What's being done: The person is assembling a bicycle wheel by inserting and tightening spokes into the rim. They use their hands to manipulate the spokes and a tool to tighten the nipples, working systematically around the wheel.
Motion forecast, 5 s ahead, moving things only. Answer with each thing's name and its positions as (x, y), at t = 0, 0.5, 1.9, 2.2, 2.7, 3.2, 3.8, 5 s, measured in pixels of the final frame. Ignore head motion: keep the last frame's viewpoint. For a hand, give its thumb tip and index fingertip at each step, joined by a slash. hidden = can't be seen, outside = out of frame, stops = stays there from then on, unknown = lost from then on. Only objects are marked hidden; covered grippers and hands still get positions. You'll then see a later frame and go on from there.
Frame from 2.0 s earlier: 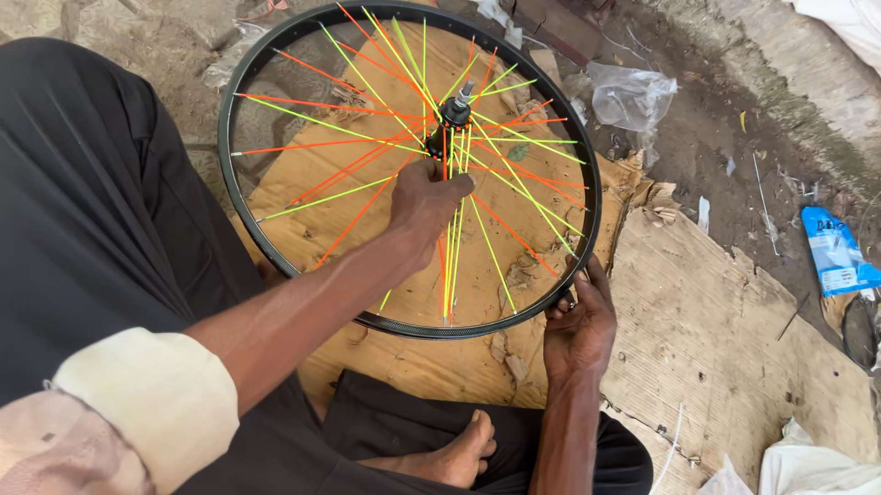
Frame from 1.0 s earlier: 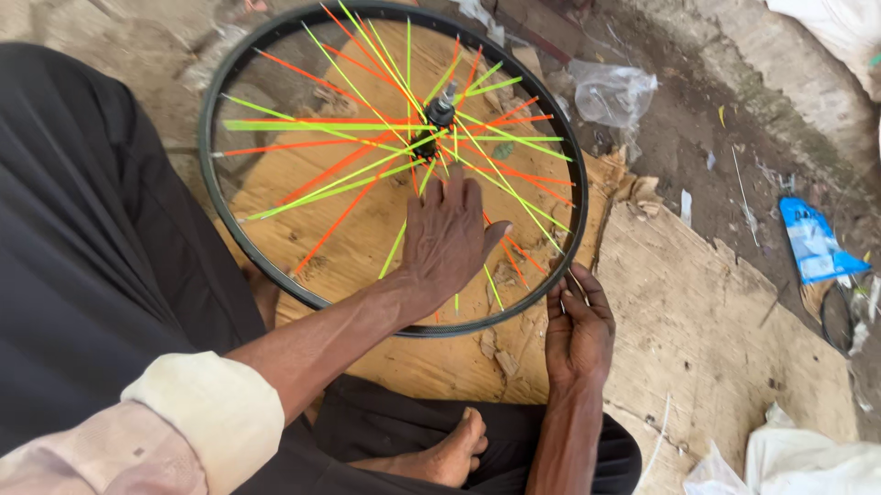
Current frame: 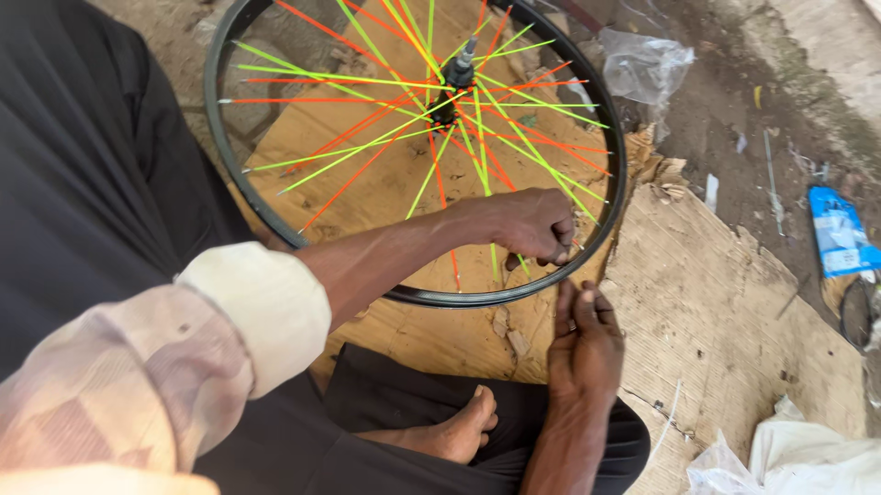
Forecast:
left hand: (559, 255)/(550, 257) (559, 260)/(563, 244) (555, 254)/(565, 240) (577, 254)/(581, 236) (598, 239)/(611, 213) (567, 252)/(584, 229) (532, 296)/(530, 261) (536, 269)/(547, 258)
right hand: (587, 298)/(586, 288) (580, 294)/(585, 281) (566, 281)/(576, 278) (574, 279)/(583, 269) (551, 271)/(547, 270) (476, 282)/(476, 269) (554, 286)/(553, 277) (540, 288)/(549, 289)

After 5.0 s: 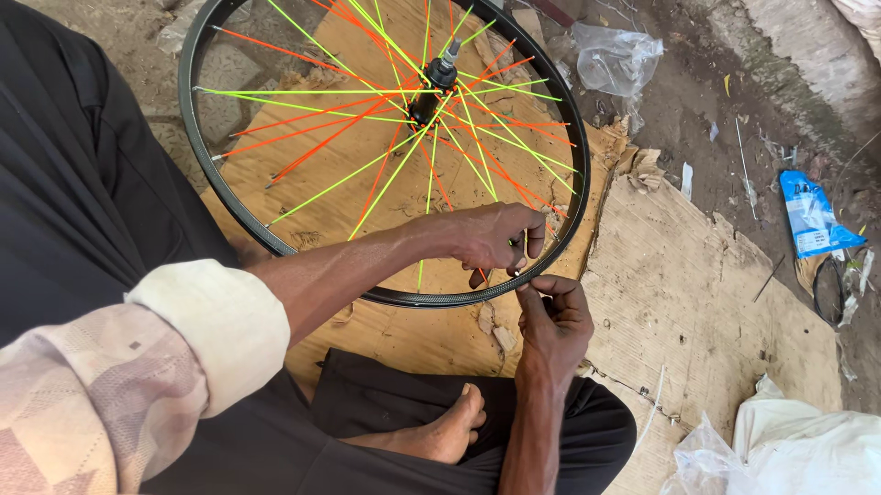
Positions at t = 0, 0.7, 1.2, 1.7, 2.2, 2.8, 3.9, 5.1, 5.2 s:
black bicycle wheel with neon green and orange spokes: (410, 117) (413, 117) (421, 110) (420, 110) (421, 111) (423, 105) (444, 109) (432, 110) (428, 110)
left hand: (517, 265)/(527, 253) (526, 277)/(535, 250) (553, 273)/(552, 245) (550, 274)/(551, 241) (533, 265)/(546, 235) (548, 248)/(560, 222) (388, 77)/(414, 20) (364, 110)/(409, 68) (362, 118)/(408, 71)
right hand: (522, 283)/(531, 284) (524, 281)/(536, 277) (533, 280)/(543, 276) (531, 277)/(540, 273) (532, 276)/(535, 274) (537, 273)/(545, 268) (591, 247)/(604, 239) (582, 227)/(612, 220) (579, 230)/(609, 223)

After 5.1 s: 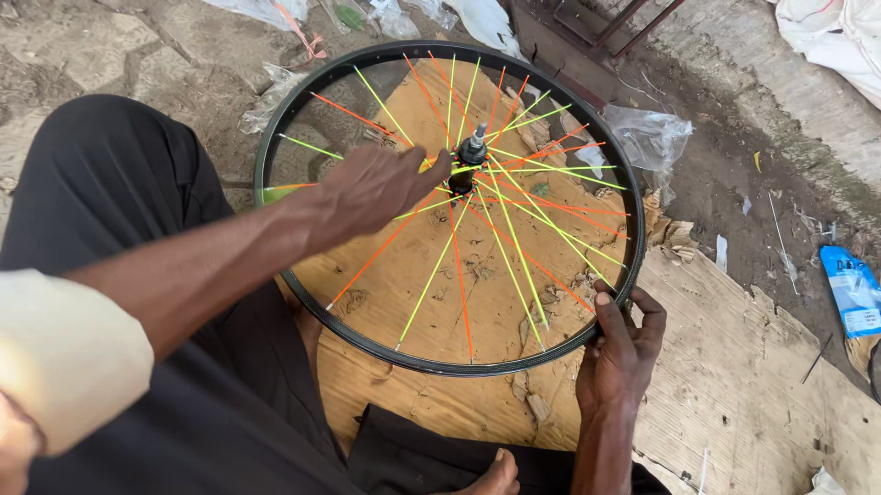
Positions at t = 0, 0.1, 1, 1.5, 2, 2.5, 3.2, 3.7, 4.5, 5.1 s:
left hand: (396, 189)/(437, 154) (393, 196)/(436, 158) (448, 212)/(434, 194) (510, 250)/(480, 236) (531, 327)/(540, 316) (556, 333)/(553, 331) (578, 316)/(569, 323) (569, 310)/(572, 297) (562, 316)/(567, 298) (569, 321)/(580, 302)
right hand: (600, 301)/(629, 294) (596, 303)/(626, 297) (598, 307)/(623, 302) (596, 306)/(617, 301) (594, 303)/(611, 301) (624, 304)/(620, 289) (593, 359)/(595, 355) (589, 343)/(596, 334) (575, 335)/(591, 333) (583, 340)/(584, 334)

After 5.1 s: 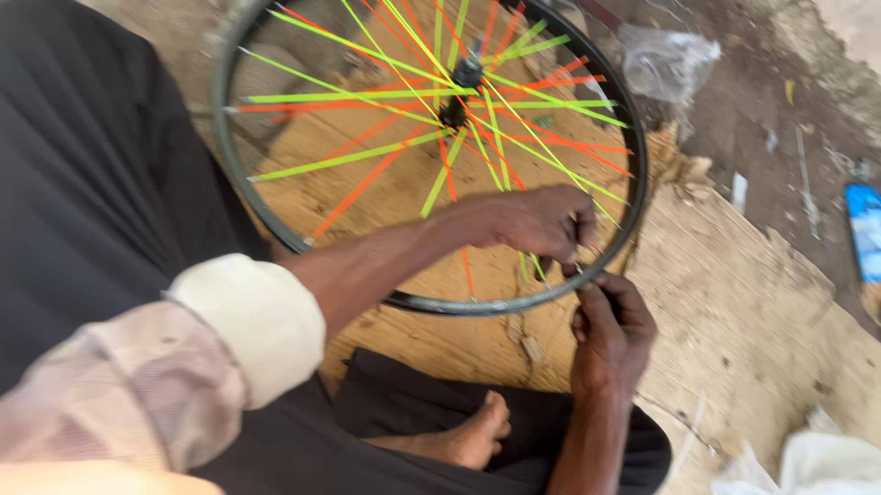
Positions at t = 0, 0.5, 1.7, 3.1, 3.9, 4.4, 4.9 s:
black bicycle wheel with neon green and orange spokes: (445, 121) (429, 113) (430, 107) (437, 114) (431, 113) (430, 113) (441, 116)
left hand: (574, 263)/(588, 242) (582, 249)/(592, 232) (586, 261)/(592, 225) (558, 261)/(566, 254) (549, 258)/(567, 251) (552, 262)/(565, 249) (576, 262)/(580, 244)
right hand: (588, 284)/(590, 276) (578, 270)/(590, 262) (576, 269)/(581, 266) (585, 302)/(594, 294) (560, 290)/(570, 287) (554, 288)/(571, 284) (572, 281)/(578, 276)

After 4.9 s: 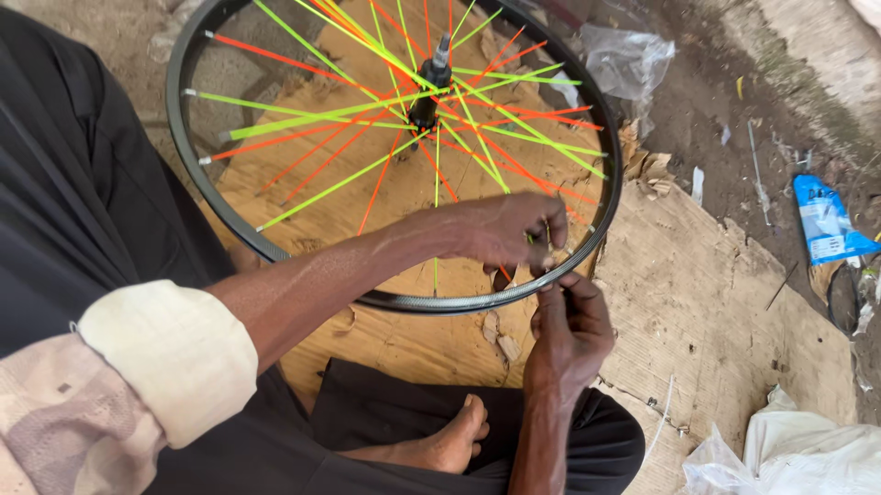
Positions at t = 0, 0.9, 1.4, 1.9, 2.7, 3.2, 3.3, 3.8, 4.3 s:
black bicycle wheel with neon green and orange spokes: (413, 122) (410, 113) (409, 114) (417, 107) (436, 113) stops
left hand: (551, 263)/(554, 245) (548, 266)/(556, 232) (546, 266)/(557, 228) (539, 247)/(555, 223) (408, 78)/(415, 61) (404, 98)/(434, 70) (397, 95)/(434, 62) (474, 120)/(462, 132) (469, 124)/(452, 127)
right hand: (548, 281)/(554, 276) (533, 275)/(541, 272) (536, 275)/(545, 274) (541, 274)/(547, 271) (567, 270)/(583, 261) (576, 325)/(589, 302) (582, 321)/(583, 306) (560, 299)/(558, 299) (550, 289)/(545, 295)

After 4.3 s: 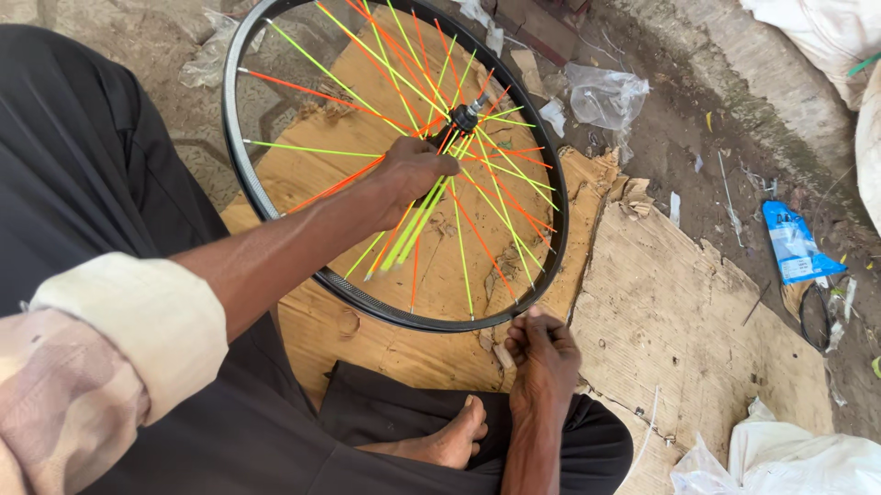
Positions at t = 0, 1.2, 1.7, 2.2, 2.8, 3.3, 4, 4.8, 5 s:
black bicycle wheel with neon green and orange spokes: (425, 147) (413, 151) (408, 152) stops
left hand: (457, 162)/(442, 165) (474, 189)/(477, 186) (506, 282)/(513, 272) (518, 274)/(526, 277) (526, 273)/(523, 253) (522, 273)/(519, 253) (522, 279)/(514, 257) (529, 275)/(534, 253) (532, 286)/(542, 254)
right hand: (532, 310)/(527, 316) (539, 289)/(537, 296) (545, 285)/(543, 291) (550, 311)/(550, 296) (531, 301)/(540, 298) (527, 299)/(542, 293) (530, 298)/(538, 288) stops

